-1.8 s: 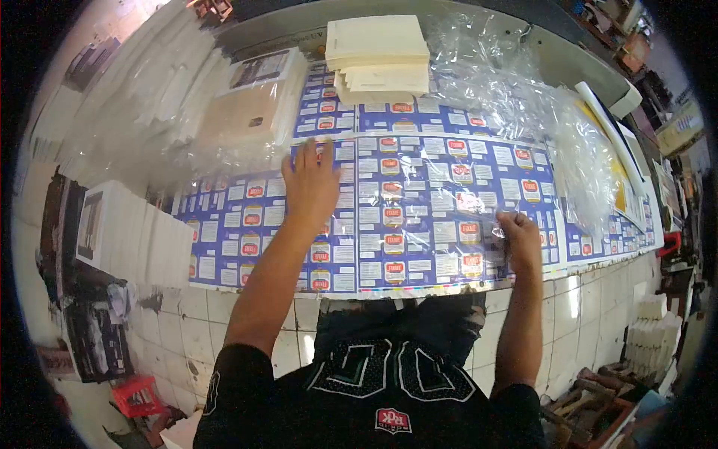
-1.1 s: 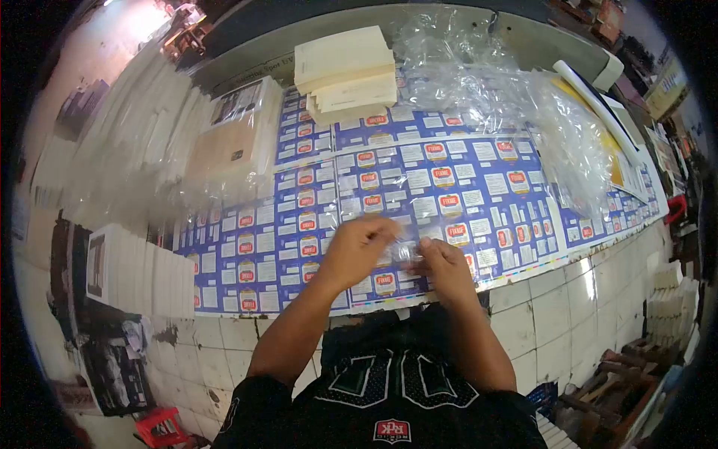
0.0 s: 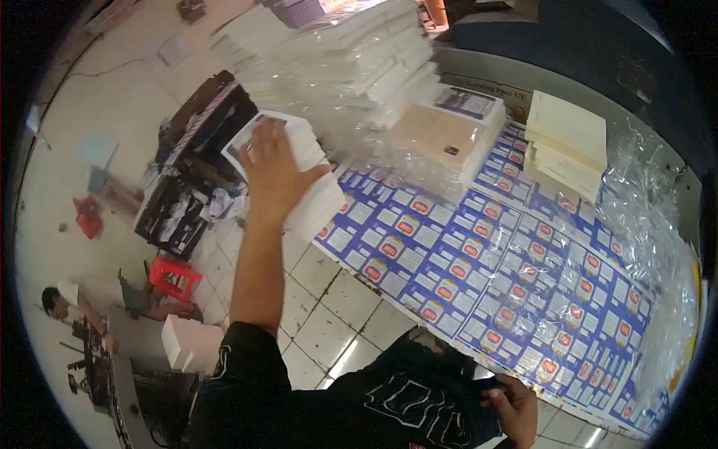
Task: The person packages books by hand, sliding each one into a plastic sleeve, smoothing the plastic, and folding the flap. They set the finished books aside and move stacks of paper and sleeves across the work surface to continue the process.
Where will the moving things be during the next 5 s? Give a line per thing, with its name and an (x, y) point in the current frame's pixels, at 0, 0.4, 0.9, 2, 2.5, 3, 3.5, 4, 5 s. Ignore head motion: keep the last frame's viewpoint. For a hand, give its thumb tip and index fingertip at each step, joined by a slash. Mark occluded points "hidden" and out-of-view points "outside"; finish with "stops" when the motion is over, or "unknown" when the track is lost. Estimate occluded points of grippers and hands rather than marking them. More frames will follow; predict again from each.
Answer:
clear plastic sleeve: (533, 297) (533, 297) (533, 297) (535, 288) (525, 292) (526, 290) (524, 296) (493, 323) (505, 310)
white paperback book with tan back: (258, 144) (389, 190) (549, 414) (523, 367) (525, 357) (525, 354) (519, 344) (440, 379) (510, 302)
left hand: (324, 168)/(292, 120) (359, 249)/(367, 237) (513, 396)/(542, 366) (490, 322)/(502, 301) (474, 330)/(486, 313) (476, 331)/(479, 303) (482, 325)/(485, 310) (425, 343)/(432, 331) (444, 329)/(450, 341)
right hand: (494, 387)/(496, 376) (475, 381)/(484, 348) (554, 431)/(566, 416) (540, 382)/(549, 371) (541, 373)/(551, 362) (541, 370)/(550, 361) (528, 367)/(540, 353) (494, 386)/(503, 375) (510, 379)/(505, 378)

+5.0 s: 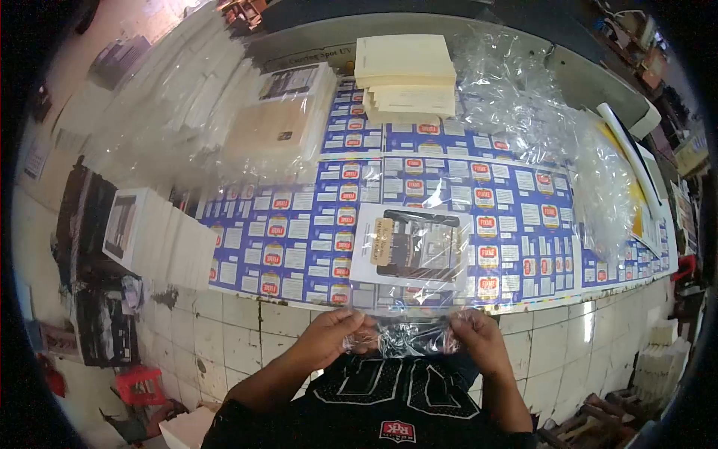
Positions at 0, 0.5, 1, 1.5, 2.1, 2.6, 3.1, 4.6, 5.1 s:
clear plastic sleeve: (413, 256) (415, 223) (414, 220) (414, 220) (419, 218) (417, 220) (416, 226) (418, 226) (405, 249)
white paperback book with tan back: (412, 247) (415, 165) (414, 165) (414, 165) (414, 165) (414, 165) (414, 165) (413, 173) (418, 200)
white paperback book with tan back: (121, 226) (121, 226) (147, 222) (507, 333) (423, 347) (437, 332) (441, 325) (420, 256) (398, 278)
left hand: (358, 308)/(372, 315) (341, 291)/(330, 266) (166, 259)/(143, 233) (423, 337)/(447, 309) (415, 271)/(416, 268) (373, 258)/(367, 260) (378, 287)/(380, 295) (371, 313)/(361, 296) (339, 338)/(344, 328)
right hand: (453, 317)/(449, 317) (474, 288)/(478, 277) (438, 323)/(441, 303) (526, 348)/(524, 327) (443, 368)/(442, 338) (459, 349)/(456, 329) (459, 340)/(456, 326) (477, 303)/(486, 289) (446, 349)/(447, 339)

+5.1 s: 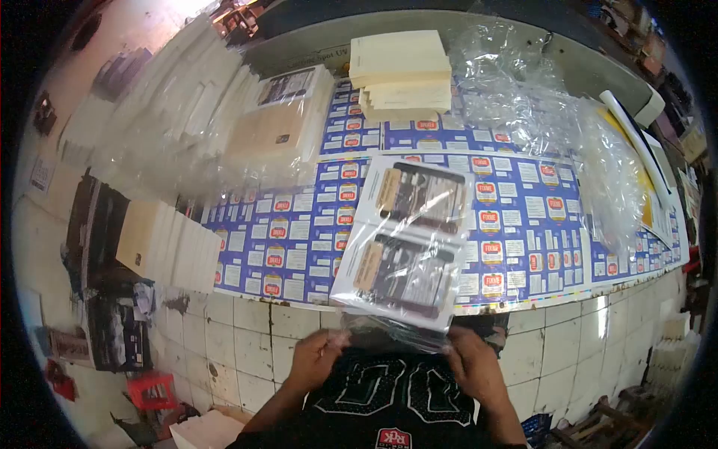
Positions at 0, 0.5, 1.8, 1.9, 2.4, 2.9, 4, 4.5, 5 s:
clear plastic sleeve: (406, 247) (400, 294) (281, 125) stops
white paperback book with tan back: (417, 196) (413, 240) (282, 89) stops
white paperback book with tan back: (399, 277) (397, 322) (278, 133) stops
left hand: (340, 338)/(345, 328) (357, 373)/(373, 372) (268, 182)/(280, 193) (261, 184)/(271, 191) (275, 219)/(270, 213) (276, 219)/(272, 212) unknown
right hand: (449, 349)/(449, 338) (455, 321)/(442, 315) (612, 288)/(624, 266) (612, 296)/(625, 274) (592, 290)/(604, 269) (575, 272)/(587, 251) unknown

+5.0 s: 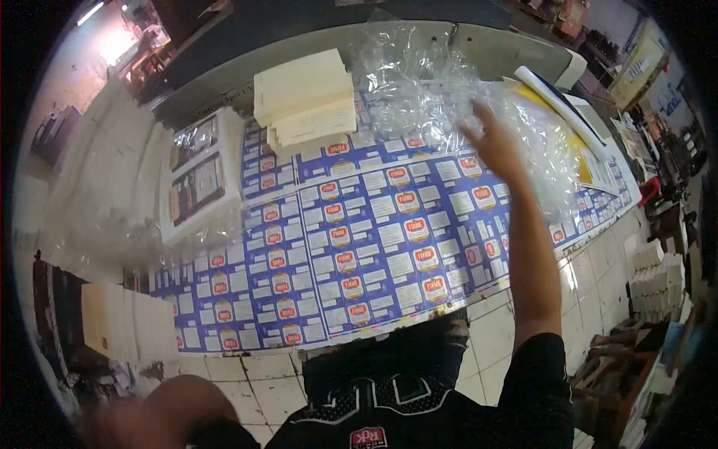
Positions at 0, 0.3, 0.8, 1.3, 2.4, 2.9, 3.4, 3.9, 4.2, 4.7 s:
clear plastic sleeve: hidden (430, 191) (373, 276) (351, 275) (329, 263) (323, 245) stops
paperback book with tan back cover: (94, 317) (94, 317) (94, 317) (94, 317) (94, 317) (94, 317) (160, 306) (451, 316) (448, 357) (436, 317)
left hand: (149, 422)/(117, 397) (339, 312)/(326, 275) (368, 352)/(359, 307) (336, 285)/(317, 256) (335, 250)/(325, 234) (185, 300)/(135, 261) (197, 367)/(177, 349) (375, 328)/(371, 298) (419, 368)/(421, 337) (365, 313)/(341, 285)
right hand: (450, 136)/(466, 113) (402, 282)/(410, 241) (442, 333)/(442, 327) (423, 328)/(422, 330) (379, 293)/(389, 296) (469, 272)/(480, 254) (386, 346)/(372, 312) (475, 327)/(473, 305) (478, 362)/(485, 325) (461, 327)/(466, 293)

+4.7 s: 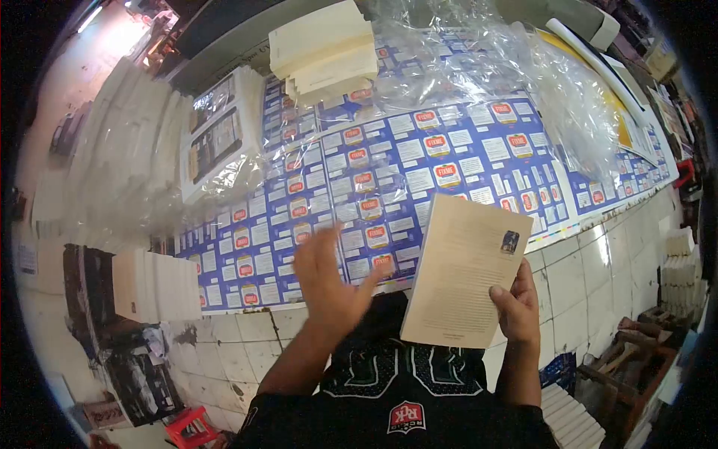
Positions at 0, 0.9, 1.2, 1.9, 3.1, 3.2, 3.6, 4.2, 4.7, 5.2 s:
clear plastic sleeve: (342, 189) (330, 184) (327, 185) (332, 201) (375, 248) (373, 248) (374, 245) (359, 226) (352, 199) (357, 197)
paperback book with tan back cover: (466, 272) (434, 283) (406, 275) (400, 240) (381, 331) (381, 328) (381, 321) (357, 191) (344, 134) (344, 134)
white paperback book with tan back: (125, 284) (125, 284) (125, 284) (125, 284) (125, 284) (125, 284) (125, 284) (125, 284) (127, 280) (242, 247)
left hand: (385, 263)/(359, 231) (360, 233)/(338, 203) (348, 232)/(344, 214) (328, 270)/(318, 253) (332, 320)/(335, 305) (338, 332)/(340, 317) (338, 331)/(343, 321) (332, 279)/(338, 270) (158, 293)/(124, 284) (235, 336)/(210, 307)
right hand: (492, 286)/(500, 248) (463, 283)/(467, 243) (436, 277)/(439, 238) (423, 247)/(435, 227) (428, 296)/(426, 287) (431, 310)/(433, 306) (427, 314)/(426, 306) (409, 260)/(407, 259) (447, 239)/(450, 236) (374, 313)/(371, 281)

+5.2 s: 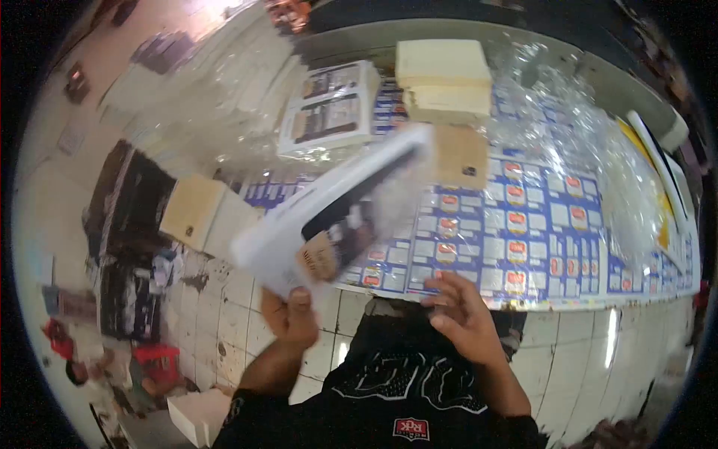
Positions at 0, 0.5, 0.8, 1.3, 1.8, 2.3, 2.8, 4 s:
white paperback book with tan back: (337, 213) (522, 307) (501, 335) (434, 323) (447, 335) (438, 325) (441, 335) (455, 288)
left hand: (303, 287)/(289, 252) (453, 312)/(462, 277) (431, 258)/(429, 251) (433, 239)/(430, 242) (430, 254)/(429, 245) (421, 261)/(421, 256) (426, 250)/(422, 248) (385, 271)/(384, 247)
right hand: (437, 310)/(442, 282) (533, 340)/(534, 317) (517, 364)/(518, 336) (454, 343)/(454, 313) (468, 354)/(473, 326) (464, 349)/(463, 318) (467, 350)/(465, 317) (477, 303)/(475, 293)

